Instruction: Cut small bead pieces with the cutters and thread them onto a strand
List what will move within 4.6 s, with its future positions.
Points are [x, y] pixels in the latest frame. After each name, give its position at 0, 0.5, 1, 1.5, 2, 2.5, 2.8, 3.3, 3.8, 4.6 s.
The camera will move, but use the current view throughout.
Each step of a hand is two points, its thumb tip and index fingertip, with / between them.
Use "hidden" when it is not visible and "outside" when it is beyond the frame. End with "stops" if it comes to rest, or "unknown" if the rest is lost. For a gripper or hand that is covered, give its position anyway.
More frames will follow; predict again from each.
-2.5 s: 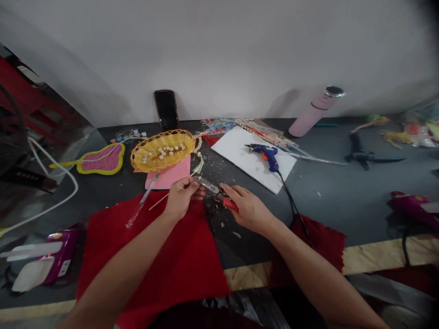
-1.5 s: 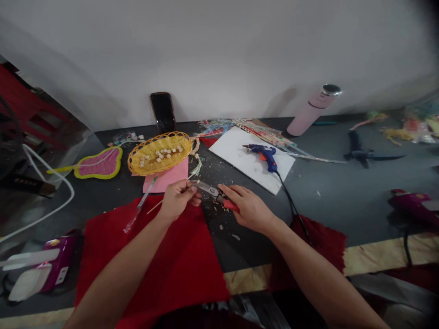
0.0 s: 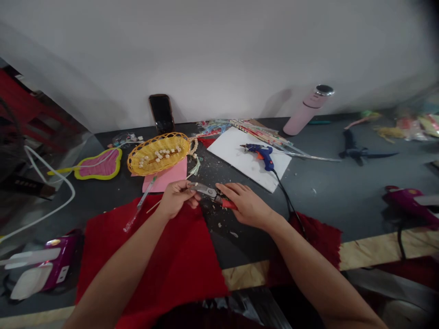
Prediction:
left hand: [198, 190]/[195, 193] [197, 185]/[196, 189] [198, 186]/[196, 189] [197, 186]/[197, 189] [198, 186]/[196, 189] [196, 186]/[195, 190] [197, 185]/[197, 184] [197, 187]/[198, 189] stops

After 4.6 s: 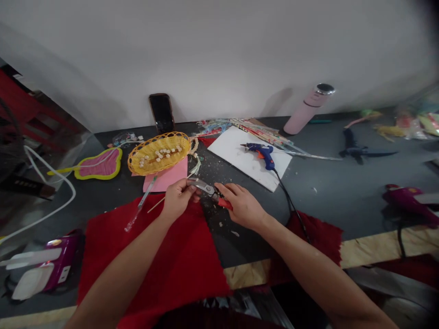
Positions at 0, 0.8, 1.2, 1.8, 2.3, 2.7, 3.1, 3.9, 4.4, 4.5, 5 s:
red-handled metal cutters: [215, 196] [219, 197] [217, 195] [216, 196] [215, 197] [216, 195] [217, 196] [245, 169] [242, 164] [246, 170] [246, 170]
short thin wooden stick: [188, 184] [190, 187] [189, 184] [188, 186] [188, 185] [189, 184] [189, 186] [194, 181] [197, 181] [196, 179] [200, 184]
right hand: [231, 205]/[216, 185] [235, 207]/[216, 187] [232, 206]/[216, 185] [235, 207]/[217, 183] [230, 207]/[215, 186] [232, 206]/[216, 183] [235, 207]/[217, 184] [244, 179]/[250, 162] [233, 175]/[225, 168] [224, 171]/[220, 165] [216, 169]/[217, 170]

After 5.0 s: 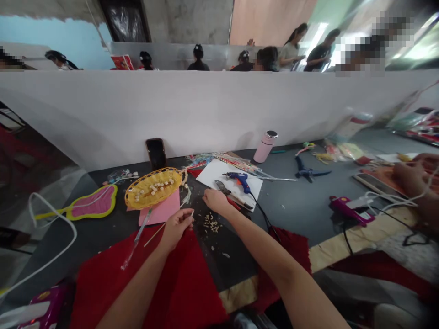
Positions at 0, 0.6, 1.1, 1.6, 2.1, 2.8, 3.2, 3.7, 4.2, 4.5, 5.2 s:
short thin wooden stick: [192, 212] [197, 207] [208, 207] [207, 207] [207, 211] [207, 211] [207, 213] [207, 210] [207, 212] [207, 212] [193, 203]
left hand: [193, 216]/[193, 210] [197, 211]/[198, 206] [210, 208]/[210, 209] [209, 209]/[208, 214] [209, 212]/[208, 217] [208, 212]/[206, 217] [208, 215]/[208, 218] [206, 214]/[206, 210] [207, 215]/[208, 212] [208, 214]/[208, 215] [194, 204]/[194, 205]
right hand: [204, 197]/[205, 197] [211, 204]/[209, 208] [212, 205]/[210, 207] [211, 207]/[209, 208] [211, 211]/[206, 210] [211, 210]/[207, 208] [211, 210]/[209, 213] [211, 206]/[213, 213] [209, 207]/[211, 215] [208, 209]/[210, 216] [222, 213]/[211, 213]

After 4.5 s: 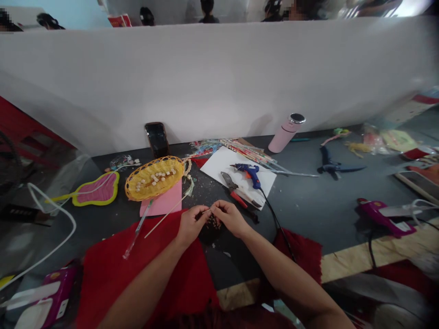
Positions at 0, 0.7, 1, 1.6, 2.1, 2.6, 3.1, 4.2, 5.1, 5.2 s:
short thin wooden stick: [209, 209] [195, 199] [195, 200] [196, 204] [199, 206] [198, 206] [204, 207] [209, 212] [204, 206] [206, 207]
left hand: [210, 212]/[211, 212] [195, 200]/[195, 201] [195, 200]/[196, 200] [195, 204]/[196, 205] [198, 204]/[199, 206] [198, 204]/[199, 207] [204, 209]/[205, 210] [210, 215]/[209, 219] [205, 206]/[206, 211] [207, 207]/[206, 212]
right hand: [211, 207]/[213, 214] [226, 210]/[213, 209] [225, 207]/[213, 208] [226, 205]/[216, 205] [225, 205]/[214, 206] [223, 205]/[212, 208] [218, 207]/[211, 204] [211, 216]/[208, 213] [213, 214]/[203, 205] [215, 209]/[209, 203]

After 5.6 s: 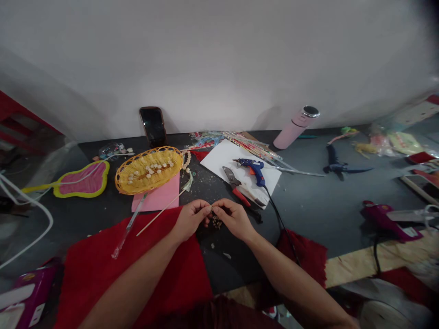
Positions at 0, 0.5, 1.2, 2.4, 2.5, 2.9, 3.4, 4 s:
left hand: [211, 207]/[211, 210] [213, 212]/[211, 216] [210, 216]/[211, 211] [212, 213]/[210, 215] [213, 214]/[211, 215] [211, 217]/[212, 212] [213, 217]/[213, 221] [211, 215]/[211, 219]

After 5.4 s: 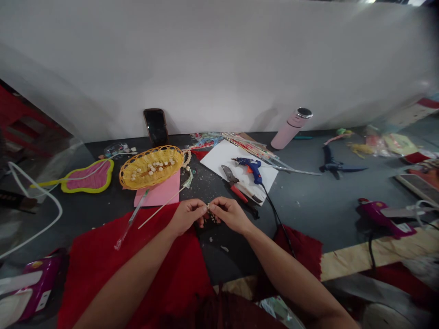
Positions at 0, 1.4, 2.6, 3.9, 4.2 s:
red-handled metal cutters: [235, 184] [235, 184] [234, 183] [219, 193] [216, 197]
short thin wooden stick: [208, 207] [209, 206] [200, 195] [189, 184] [189, 184]
left hand: [208, 208]/[206, 214] [210, 208]/[208, 209] [201, 197]/[201, 198] [191, 187]/[191, 187] [190, 187]/[190, 187]
right hand: [210, 206]/[211, 212] [210, 206]/[213, 212] [236, 192]/[234, 187] [230, 206]/[219, 196] [226, 208]/[217, 200]

